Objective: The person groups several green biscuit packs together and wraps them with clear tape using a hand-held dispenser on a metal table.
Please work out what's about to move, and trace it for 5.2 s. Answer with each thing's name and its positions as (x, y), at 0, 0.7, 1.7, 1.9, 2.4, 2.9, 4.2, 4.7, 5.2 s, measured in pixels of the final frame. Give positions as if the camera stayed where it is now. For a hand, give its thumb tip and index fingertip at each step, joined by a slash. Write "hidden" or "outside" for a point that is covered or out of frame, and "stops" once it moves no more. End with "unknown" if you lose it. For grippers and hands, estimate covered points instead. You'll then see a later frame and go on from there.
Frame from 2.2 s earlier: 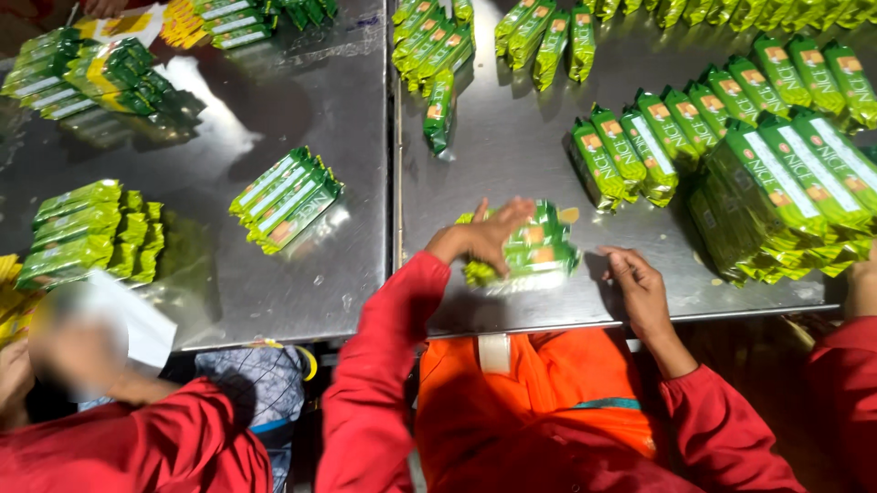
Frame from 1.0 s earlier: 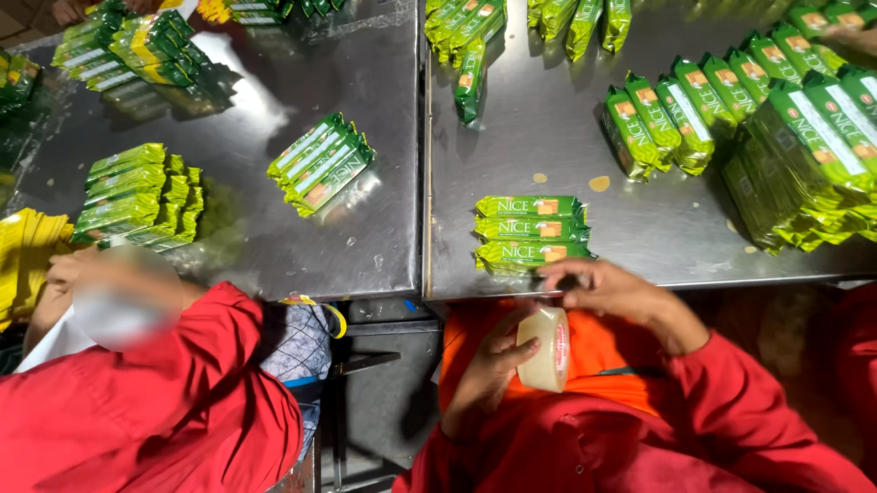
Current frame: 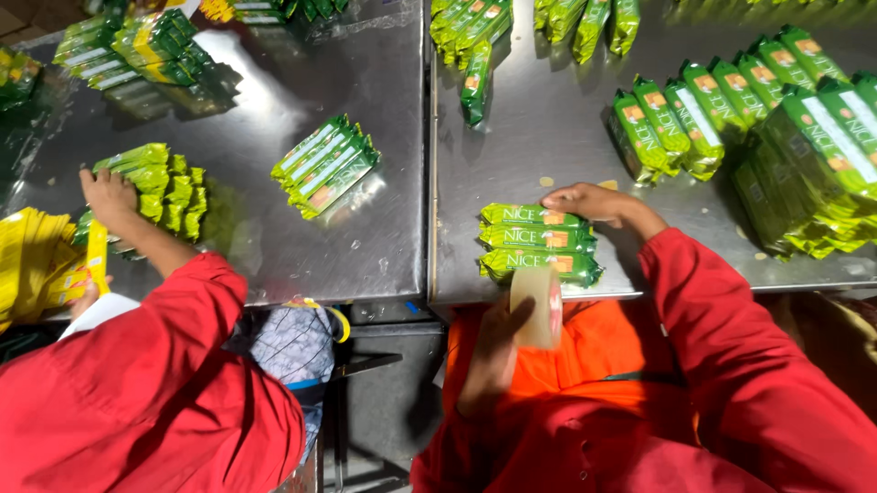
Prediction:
roll of clear tape: (536, 307) (521, 171) (534, 318) (540, 347) (532, 323) stops
bundle of three green biscuit packs: (539, 242) (526, 242) (520, 240) (520, 244) (529, 246) (533, 247) (398, 161) (386, 154) (386, 154)
stack of green biscuit bundles: (815, 167) (815, 167) (815, 167) (815, 167) (815, 167) (815, 167) (815, 167) (815, 167) (860, 171)
left hand: (530, 302)/(541, 287) (527, 165)/(527, 168) (524, 302)/(531, 299) (534, 330)/(542, 327) (500, 287)/(499, 268) (503, 282)/(503, 264) (417, 183)/(380, 158) (791, 137)/(771, 145) (773, 156)/(761, 152)
right hand: (552, 204)/(544, 207) (575, 239)/(567, 233) (550, 234)/(548, 206) (557, 231)/(554, 210) (560, 298)/(557, 287) (526, 306)/(522, 298) (701, 273)/(704, 269) outside outside

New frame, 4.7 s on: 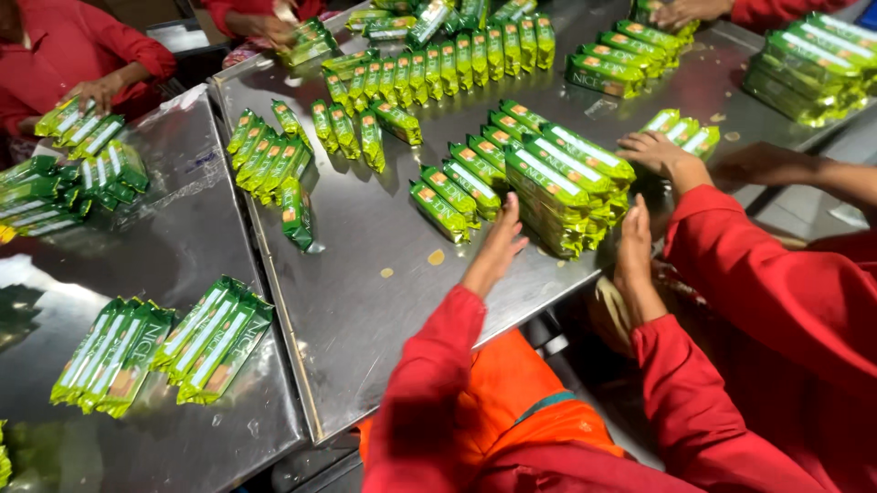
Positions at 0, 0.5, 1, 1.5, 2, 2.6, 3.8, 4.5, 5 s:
stack of green biscuit bundles: (569, 188) (542, 220) (282, 346) (98, 324) outside stops
stack of green biscuit bundles: hidden hidden hidden hidden (557, 217) (557, 217) (322, 311) outside outside
left hand: (508, 202)/(508, 203) (496, 226)/(498, 217) (207, 391)/(241, 353) (153, 456)/(115, 463) (176, 448)/(156, 444) (412, 332)/(421, 319) (234, 395)/(272, 350) (152, 492)/(184, 475) (204, 452)/(211, 432)
right hand: (636, 210)/(632, 200) (581, 231)/(571, 215) (335, 361)/(322, 333) (116, 369)/(131, 331) (166, 378)/(158, 387) (590, 283)/(595, 267) (353, 352)/(337, 332) (134, 342)/(127, 355) (217, 379)/(212, 410)

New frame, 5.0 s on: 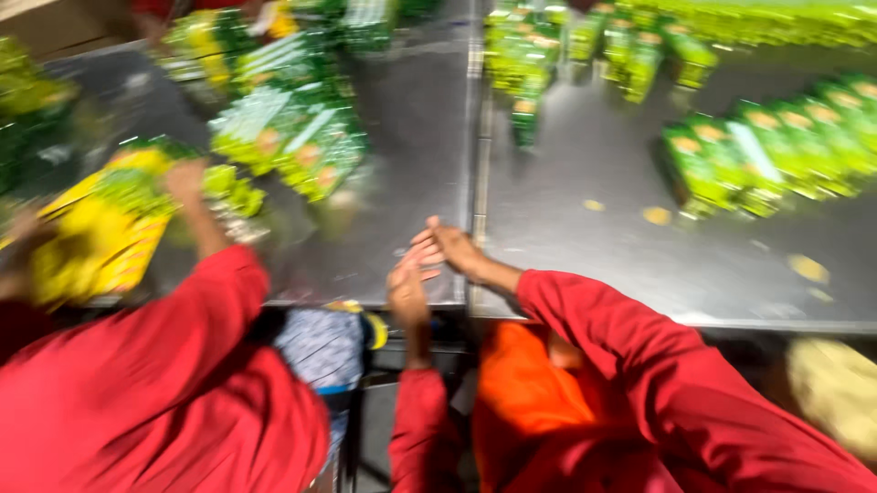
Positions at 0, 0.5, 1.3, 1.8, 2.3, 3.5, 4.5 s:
roll of clear tape: (565, 349) (565, 349) (565, 349) (565, 349) (565, 349) (572, 371) (596, 392)
bundle of three green biscuit packs: (722, 167) (722, 167) (704, 151) (672, 167) (627, 203) (598, 258) (614, 260)
left hand: (414, 266)/(420, 255) (582, 323)/(597, 316) (725, 182)/(728, 160) (672, 186)/(676, 158) (641, 217)/(605, 169) (582, 358)/(582, 339) (607, 385)/(604, 366)
right hand: (439, 217)/(421, 240) (672, 252)/(664, 254) (737, 188)/(758, 177) (718, 185)/(733, 181) (633, 244)/(633, 238) (617, 271)/(606, 222) (602, 328)/(597, 325)

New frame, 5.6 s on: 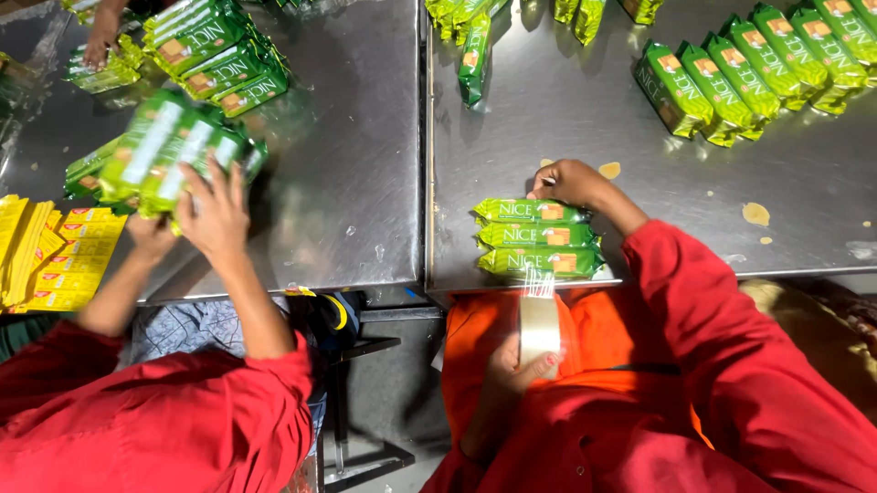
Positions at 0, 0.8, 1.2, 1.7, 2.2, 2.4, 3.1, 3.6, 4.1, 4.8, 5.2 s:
roll of clear tape: (540, 333) (506, 133) (524, 168) (533, 319) (529, 305) stops
bundle of three green biscuit packs: (539, 240) (539, 240) (537, 246) (522, 225) (529, 228) (533, 229) (527, 209) (384, 139) (298, 117) stops
bundle of three green biscuit packs: (704, 90) (704, 90) (704, 90) (704, 90) (704, 90) (704, 90) (704, 90) (704, 90) (661, 85) (527, 222) (527, 242)
left hand: (222, 207)/(230, 175) (506, 105)/(517, 109) (529, 150)/(533, 160) (527, 303)/(537, 302) (501, 302)/(483, 289) (502, 281)/(500, 260) (499, 264)/(493, 235) (387, 182)/(353, 164) (715, 70)/(638, 41) (508, 262)/(549, 222) (514, 263)/(519, 253)
right hand: (533, 194)/(536, 191) (601, 259)/(577, 266) (556, 221)/(556, 199) (547, 203)/(548, 179) (610, 226)/(606, 224) (551, 296)/(546, 286) (555, 276)/(546, 259) (614, 237)/(610, 232) (707, 191)/(685, 203) (691, 200)/(670, 201) (552, 213)/(551, 185)

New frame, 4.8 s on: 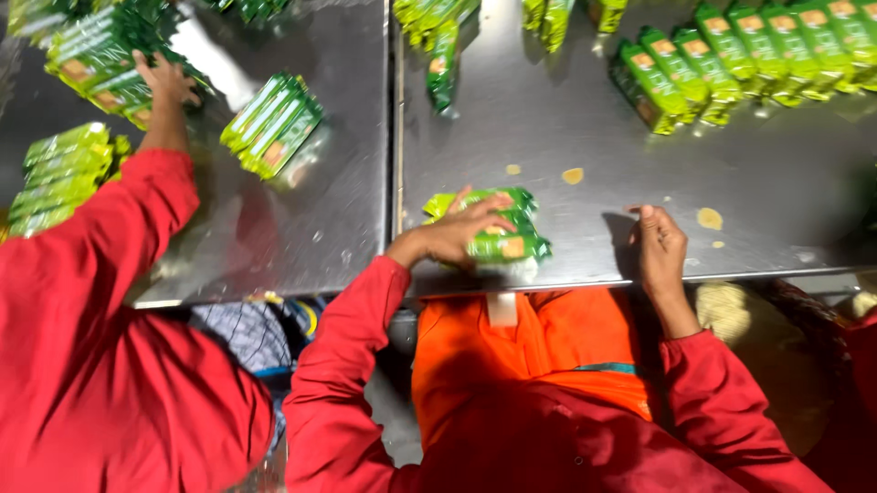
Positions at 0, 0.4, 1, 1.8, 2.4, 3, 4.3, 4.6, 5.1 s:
roll of clear tape: (502, 308) (502, 308) (504, 326) (521, 349) (488, 334) (480, 151) (496, 315) stops
bundle of three green biscuit packs: (486, 229) (482, 253) (477, 251) (475, 243) (475, 243) (475, 243) (475, 243) (481, 240) (468, 220)
left hand: (473, 269)/(512, 229) (474, 268)/(479, 259) (497, 324)/(496, 301) (510, 348)/(501, 319) (486, 340)/(493, 327) (481, 135)/(488, 144) (461, 301)/(440, 291) (461, 281)/(460, 257) (437, 252)/(442, 237)
right hand: (643, 207)/(626, 208) (513, 220)/(513, 193) (513, 228)/(512, 196) (519, 299)/(514, 295) (485, 194)/(486, 192) (538, 287)/(519, 290) (575, 214)/(571, 212) (497, 306)/(493, 295) (567, 264)/(564, 259)

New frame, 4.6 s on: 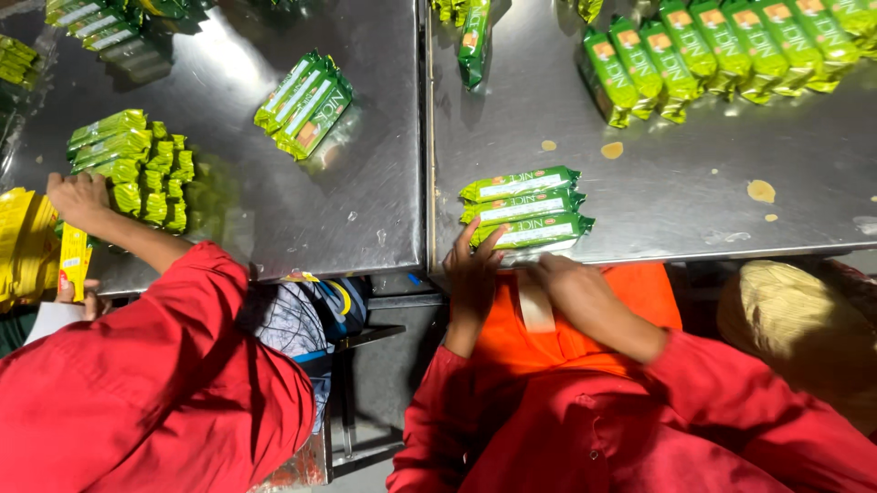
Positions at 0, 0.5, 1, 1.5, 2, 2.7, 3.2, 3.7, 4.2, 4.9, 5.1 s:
roll of clear tape: (536, 304) (536, 304) (536, 304) (536, 304) (536, 304) (528, 295) (550, 324) (552, 329) stops
bundle of three green biscuit packs: (526, 210) (510, 191) (341, 136) (334, 130) stops
bundle of three green biscuit packs: (644, 68) (644, 68) (644, 68) (634, 53) (532, 191) (517, 228) (520, 223) (519, 228) (517, 210) stops
left hand: (501, 253)/(500, 229) (477, 224)/(482, 208) (447, 105)/(398, 80) (684, 54)/(620, 12) (516, 230)/(568, 179) (521, 298)/(509, 284) (530, 311)/(532, 285) (538, 320)/(538, 290) (538, 338)/(545, 309) (540, 332)/(544, 302) (538, 330)/(542, 302)
right hand: (540, 277)/(535, 266) (609, 234)/(605, 230) (641, 206)/(636, 200) (664, 188)/(659, 181) (661, 196)/(659, 192) (546, 205)/(537, 175) (568, 220)/(561, 211) (547, 267)/(561, 245) (561, 263)/(548, 248) (561, 194)/(565, 175) (553, 167)/(549, 147)

